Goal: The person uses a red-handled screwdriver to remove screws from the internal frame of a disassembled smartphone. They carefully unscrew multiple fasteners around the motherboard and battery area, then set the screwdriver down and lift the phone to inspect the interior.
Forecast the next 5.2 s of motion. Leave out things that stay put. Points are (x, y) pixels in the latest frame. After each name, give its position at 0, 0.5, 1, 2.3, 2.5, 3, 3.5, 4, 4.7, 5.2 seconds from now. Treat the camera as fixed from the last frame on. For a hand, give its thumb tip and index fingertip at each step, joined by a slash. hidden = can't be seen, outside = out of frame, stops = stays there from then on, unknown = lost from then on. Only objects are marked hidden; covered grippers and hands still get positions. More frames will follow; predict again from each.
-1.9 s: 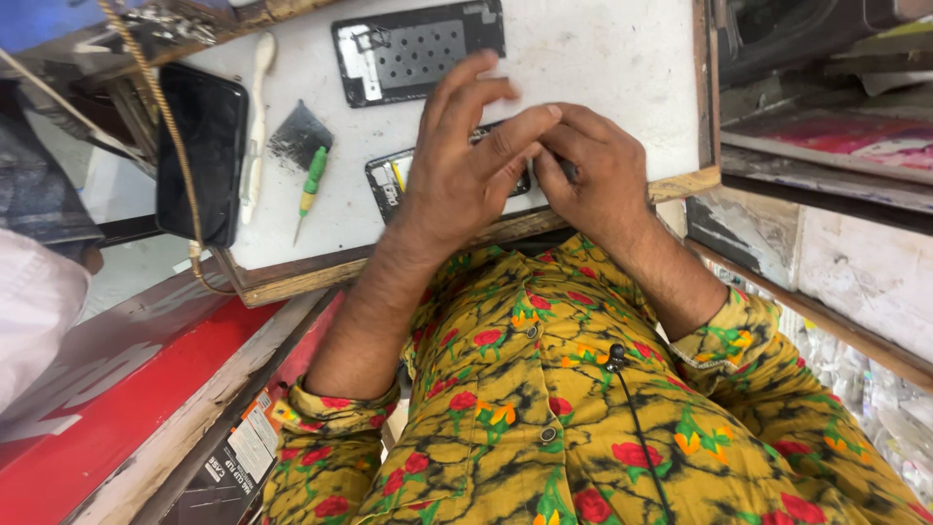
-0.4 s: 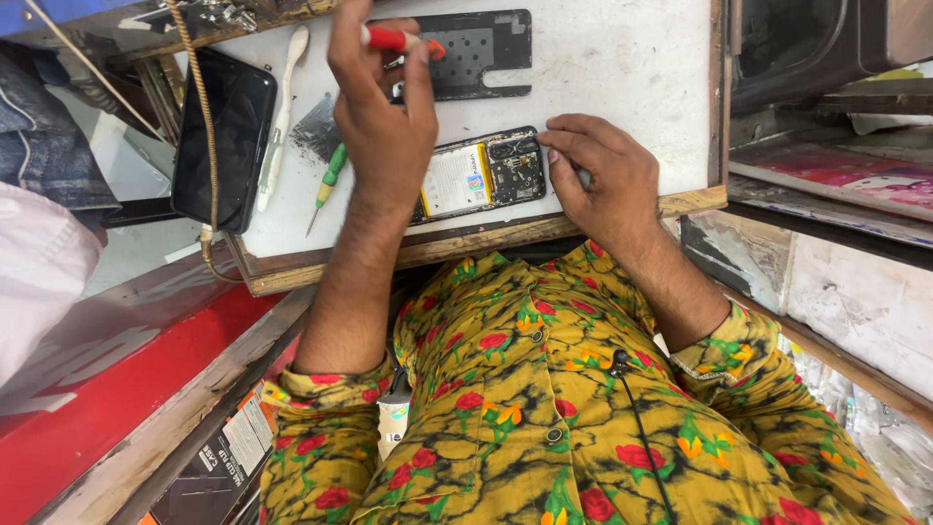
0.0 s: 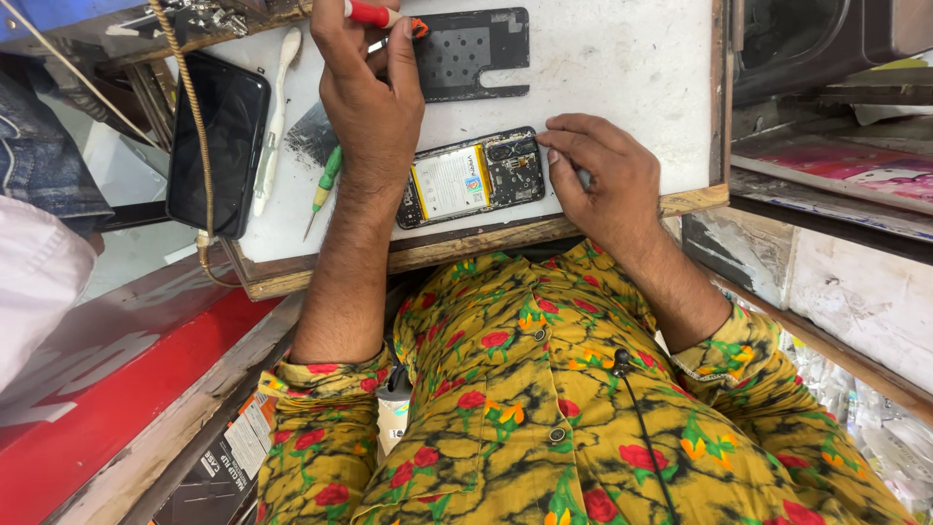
red-handled screwdriver: (382, 17) (390, 116) (374, 152) (73, 86) (72, 84) (382, 53) (421, 38) (390, 127) (422, 218) (435, 218)
left hand: (401, 26)/outside (417, 119)/(337, 79) (406, 148)/(317, 119) (131, 58)/(52, 93) (122, 51)/(54, 83) (410, 55)/(338, 17) (433, 36)/(398, 19) (414, 129)/(319, 92) (443, 222)/(375, 191) (457, 224)/(393, 192)
right hand: (555, 151)/(543, 134) (557, 151)/(544, 134) (554, 157)/(544, 138) (559, 151)/(547, 140) (561, 153)/(546, 139) (558, 151)/(546, 137) (558, 148)/(546, 135) (557, 152)/(547, 136) (500, 222)/(497, 198) (505, 217)/(506, 204)

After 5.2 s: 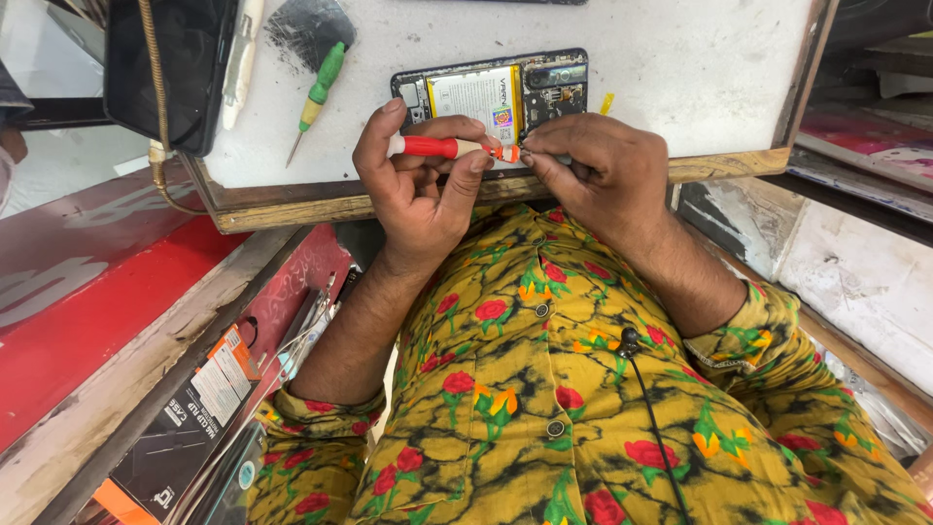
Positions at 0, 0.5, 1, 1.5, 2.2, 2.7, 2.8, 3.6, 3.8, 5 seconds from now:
red-handled screwdriver: (452, 149) (461, 155) (476, 169) (476, 171) (495, 155) (512, 95) (512, 95) (532, 96) (537, 94) hidden
left hand: (477, 159)/(404, 109) (490, 164)/(420, 121) (501, 177)/(438, 146) (501, 175)/(442, 147) (525, 152)/(483, 137) (535, 96)/(497, 64) (536, 98)/(502, 68) (547, 99)/(535, 77) (546, 98)/(540, 78) (560, 101)/(625, 48)
right hand: (532, 156)/(536, 140) (534, 158)/(538, 144) (537, 160)/(544, 152) (536, 162)/(541, 149) (550, 153)/(561, 107) (637, 109)/(635, 78) (641, 110)/(635, 77) (645, 116)/(628, 82) stops

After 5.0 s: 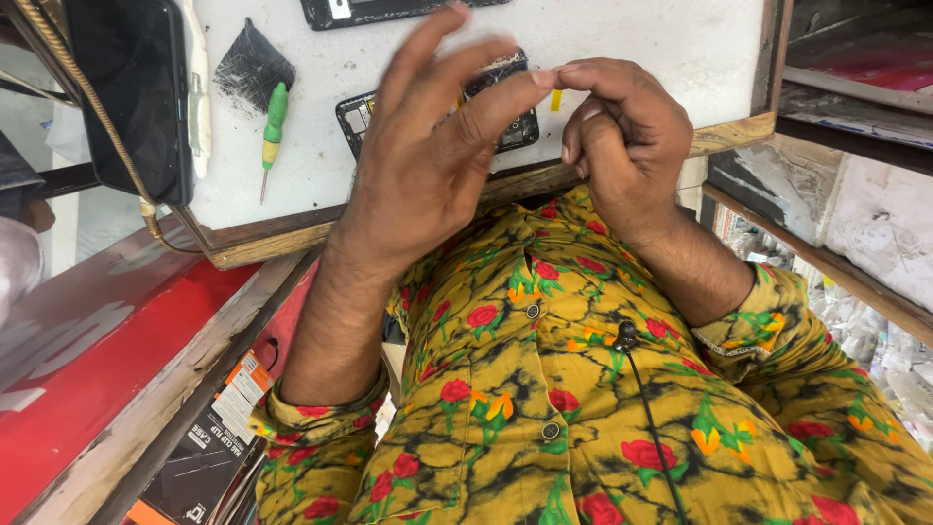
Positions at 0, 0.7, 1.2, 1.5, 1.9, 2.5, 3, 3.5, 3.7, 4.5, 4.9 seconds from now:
red-handled screwdriver: hidden hidden hidden hidden hidden (410, 121) (423, 149) (399, 187) (251, 208) (294, 196) (296, 175)
opened smartphone with exposed battery: (439, 114) (439, 114) (439, 114) (439, 114) (439, 114) (439, 114) (439, 114) (444, 139) (439, 141) (456, 132) (455, 134)
left hand: (492, 123)/(532, 72) (497, 115)/(538, 57) (504, 125)/(537, 61) (500, 114)/(536, 59) (504, 123)/(538, 59) (446, 125)/(351, 70) (459, 152)/(368, 108) (432, 178)/(360, 173) (293, 193)/(169, 200) (321, 195)/(223, 176) (327, 173)/(224, 159)
right hand: (602, 114)/(571, 79) (603, 109)/(574, 75) (599, 110)/(569, 75) (600, 114)/(570, 80) (590, 116)/(559, 87) (547, 131)/(534, 99) (512, 148)/(512, 130) (502, 168)/(507, 104) (518, 145)/(508, 109) (557, 117)/(539, 111) (559, 120)/(541, 113)

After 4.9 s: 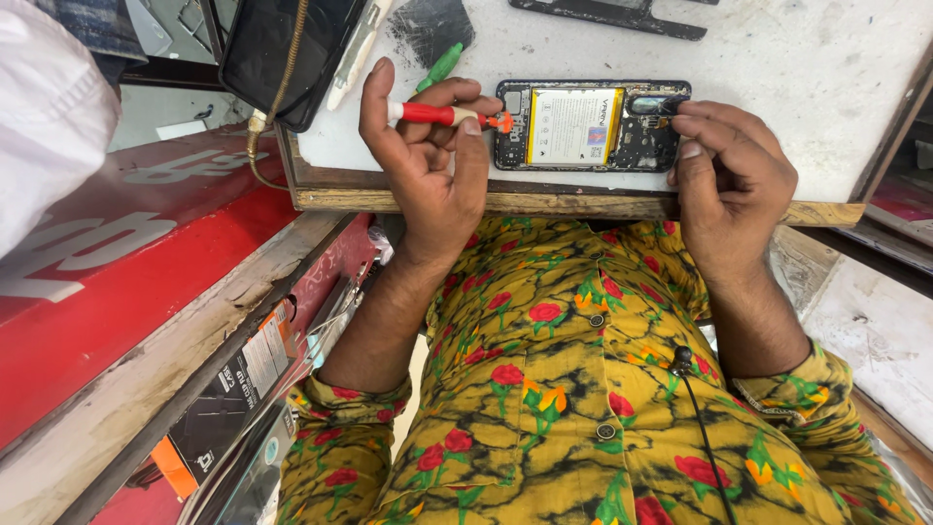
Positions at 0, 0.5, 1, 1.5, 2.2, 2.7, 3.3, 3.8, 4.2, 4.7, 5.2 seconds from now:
red-handled screwdriver: (445, 115) (451, 85) (454, 82) (486, 85) (543, 91) hidden hidden hidden hidden hidden (630, 93)
left hand: (468, 124)/(391, 75) (476, 94)/(398, 49) (480, 91)/(401, 43) (525, 112)/(552, 75) (537, 83)/(585, 37) (548, 71)/(578, 27) (535, 107)/(562, 62) (557, 111)/(587, 74) (563, 115)/(599, 78) (564, 63)/(611, 16) (634, 105)/(635, 53)
right hand: (693, 142)/(679, 132) (694, 142)/(679, 132) (694, 143)/(680, 134) (695, 143)/(682, 123) (691, 145)/(677, 125) (700, 140)/(687, 120) (694, 147)/(682, 121) (682, 144)/(682, 99) (683, 137)/(682, 96) (688, 131)/(681, 91) (674, 142)/(693, 80)

